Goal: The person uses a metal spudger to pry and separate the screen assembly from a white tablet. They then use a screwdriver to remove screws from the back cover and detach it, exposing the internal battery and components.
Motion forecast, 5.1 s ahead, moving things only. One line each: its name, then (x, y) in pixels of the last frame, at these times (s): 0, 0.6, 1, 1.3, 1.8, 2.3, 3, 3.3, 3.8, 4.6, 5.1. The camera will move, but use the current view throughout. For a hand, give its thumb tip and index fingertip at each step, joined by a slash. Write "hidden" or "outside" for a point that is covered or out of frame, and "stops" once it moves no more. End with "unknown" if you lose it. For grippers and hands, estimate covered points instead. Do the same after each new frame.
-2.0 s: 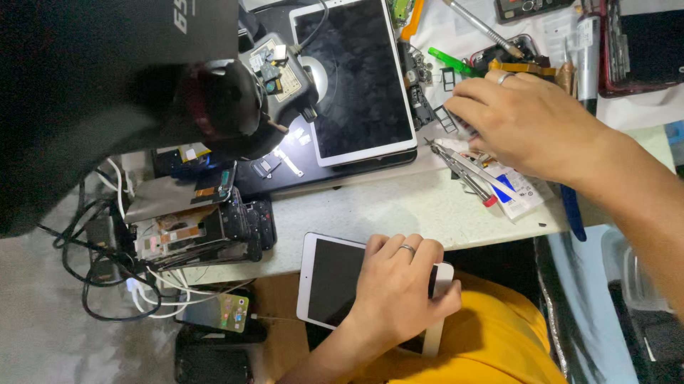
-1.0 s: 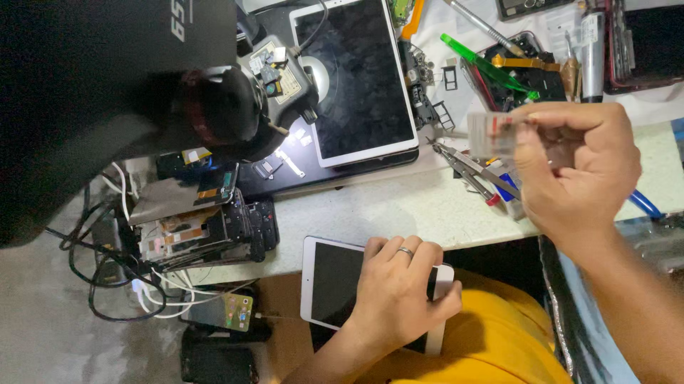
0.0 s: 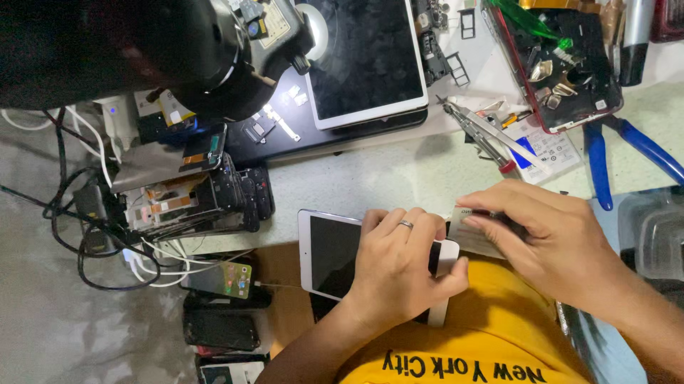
white tablet: (371, 267) (377, 262) (377, 264) (377, 262) (377, 262) (381, 265) (382, 264) (383, 261) (390, 256) (386, 260) (400, 260)
white-framed tablet front glass: (371, 267) (377, 262) (377, 264) (377, 262) (377, 262) (381, 265) (382, 264) (383, 261) (390, 256) (386, 260) (400, 260)
clear plastic pry card: (478, 231) (482, 233) (494, 241) (490, 254) (501, 263) (497, 224) (484, 222) (476, 222) (492, 226) (484, 307) (484, 305)
left hand: (461, 262)/(438, 237) (439, 246)/(441, 232) (436, 247)/(442, 230) (435, 243)/(443, 228) (435, 243)/(443, 230) (439, 249)/(448, 236) (440, 254)/(449, 238) (438, 249)/(445, 223) (330, 214)/(301, 194) (392, 174)/(370, 182) (427, 175)/(403, 187)
right hand: (475, 224)/(470, 200) (477, 221)/(469, 201) (492, 241)/(474, 193) (496, 258)/(491, 221) (503, 265)/(495, 230) (492, 218)/(479, 197) (477, 220)/(463, 199) (463, 220)/(449, 202) (479, 215)/(468, 203) (469, 284)/(467, 284) (477, 279)/(472, 280)

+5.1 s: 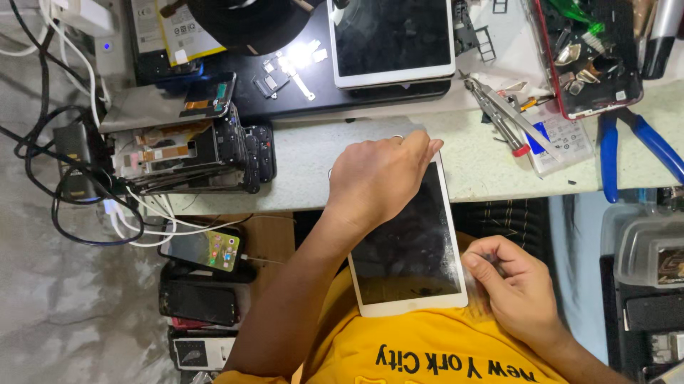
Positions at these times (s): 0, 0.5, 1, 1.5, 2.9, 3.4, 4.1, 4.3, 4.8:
white tablet: (402, 233) (402, 231) (405, 240) (412, 241) (421, 221) (430, 233) (426, 229) (422, 231) (401, 213)
white-framed tablet front glass: (402, 233) (402, 231) (405, 240) (412, 241) (421, 221) (430, 233) (426, 229) (422, 231) (401, 213)
clear plastic pry card: (476, 286) (474, 266) (468, 220) (471, 212) (496, 204) (527, 181) (498, 213) (488, 213) (473, 208)
left hand: (438, 147)/(410, 159) (439, 147)/(411, 160) (449, 156)/(420, 169) (452, 157)/(426, 169) (483, 242)/(408, 145) (477, 267)/(430, 166) (480, 258)/(428, 158) (478, 258)/(425, 159) (446, 245)/(421, 150)
right hand: (471, 261)/(466, 262) (463, 235)/(461, 237) (461, 186)/(459, 190) (462, 176)/(461, 182) (502, 162)/(501, 165) (515, 145)/(511, 153) (515, 165)/(509, 167) (513, 166)/(506, 164) (504, 175)/(486, 170)

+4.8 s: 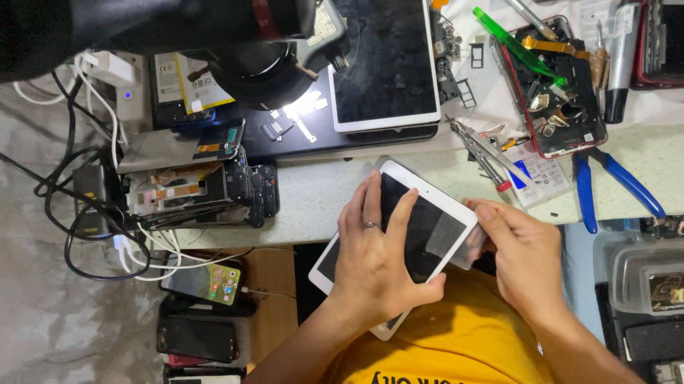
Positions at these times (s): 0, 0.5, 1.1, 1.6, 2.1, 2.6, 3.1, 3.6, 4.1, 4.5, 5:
white tablet: (394, 246) (385, 250) (386, 265) (385, 267) (386, 269) (396, 273) stops
white-framed tablet front glass: (394, 246) (385, 250) (386, 265) (385, 267) (386, 269) (396, 273) stops
clear plastic pry card: (460, 241) (466, 259) (469, 275) (458, 267) (452, 259) (459, 260) (455, 258) (458, 254) hidden hidden hidden
left hand: (437, 276)/(409, 191) (427, 285)/(411, 202) (442, 289)/(414, 199) (441, 288)/(415, 200) (444, 295)/(417, 204) (452, 310)/(434, 211) (452, 314)/(452, 221) (453, 310)/(442, 213) (455, 316)/(454, 219) (455, 315)/(452, 220) (451, 318)/(455, 225)
right hand: (484, 210)/(469, 205) (477, 234)/(472, 248) (471, 240)/(465, 241) (458, 235)/(457, 235) (449, 228)/(451, 230) (459, 220)/(456, 221) (452, 215)/(447, 213) (454, 210)/(452, 211) (450, 207)/(447, 209) (440, 201)/(440, 202) (439, 201)/(440, 204)

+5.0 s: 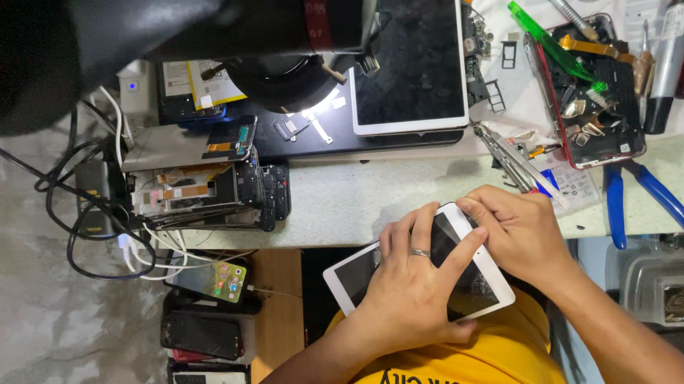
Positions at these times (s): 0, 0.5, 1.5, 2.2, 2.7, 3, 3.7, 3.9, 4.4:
white tablet: (419, 279) (419, 285) (406, 246) (406, 250) (408, 262) (414, 267) (420, 270) (426, 266) (422, 253)
white-framed tablet front glass: (419, 279) (419, 285) (406, 246) (406, 250) (408, 262) (414, 267) (420, 270) (426, 266) (422, 253)
clear plastic pry card: hidden hidden (497, 313) (459, 284) (442, 259) (436, 244) (445, 228) (475, 223) (472, 219)
left hand: (472, 327)/(484, 232) (473, 333)/(472, 229) (416, 188)/(375, 171) (411, 179)/(380, 188) (405, 181)/(390, 199) (410, 186)/(397, 202) (408, 199)/(410, 180) (405, 262)/(374, 217) (388, 315)/(358, 252)
right hand: (464, 203)/(465, 206) (456, 204)/(455, 206) (492, 270)/(483, 272) (471, 253)/(464, 257) (454, 217)/(450, 222) (447, 200)/(446, 207) (458, 197)/(452, 190) (483, 195)/(475, 193) (480, 187)/(473, 190)

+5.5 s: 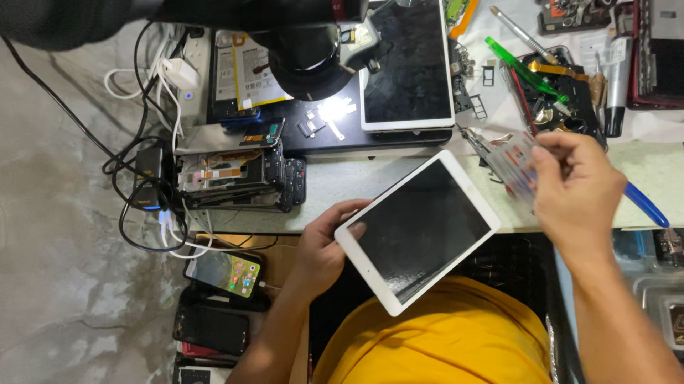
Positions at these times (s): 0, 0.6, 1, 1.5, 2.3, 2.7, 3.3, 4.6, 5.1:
white tablet: (418, 231) (431, 205) (428, 210) (411, 224) (430, 216) (428, 214) (428, 214) (427, 216) (425, 211)
white-framed tablet front glass: (418, 231) (431, 205) (428, 210) (455, 203) (585, 156) (600, 141) (617, 131) (607, 134) (558, 156)
clear plastic pry card: (516, 166) (501, 140) stops
left hand: (363, 228)/(370, 205) (383, 182)/(395, 166) (388, 190)/(391, 168) (363, 181)/(384, 174) (356, 182)/(382, 174) (354, 181)/(382, 172) (355, 182)/(381, 174) (355, 184)/(381, 171) (346, 180)/(361, 167)
right hand: (537, 148)/(539, 146) (471, 252)/(480, 195) (455, 251)/(474, 202) (495, 231)/(493, 206) (557, 229)/(523, 234) (576, 218)/(533, 214) (592, 202)/(558, 180) (605, 189)/(584, 169) (600, 193)/(579, 176)

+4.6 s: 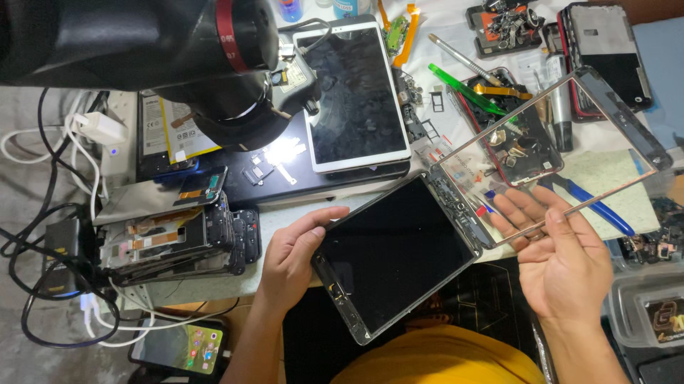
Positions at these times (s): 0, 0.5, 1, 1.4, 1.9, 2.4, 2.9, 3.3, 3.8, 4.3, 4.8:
white tablet: (395, 256) (393, 250) (397, 251) (391, 249) (392, 247) (403, 241) (402, 243) (398, 248) (389, 250) (383, 251) (382, 251)
white-framed tablet front glass: (549, 158) (511, 179) (502, 184) (495, 188) (507, 184) (566, 228) (579, 233) (568, 247) (563, 257) (515, 235) (543, 237)
left hand: (318, 231)/(344, 213) (308, 227)/(323, 211) (313, 248)/(329, 223) (311, 234)/(327, 222) (309, 229)/(324, 220) (326, 212)/(327, 193) (332, 229)/(330, 196) (319, 231)/(315, 210) (318, 224)/(318, 212) (318, 240)/(318, 218) (331, 242)/(315, 212)

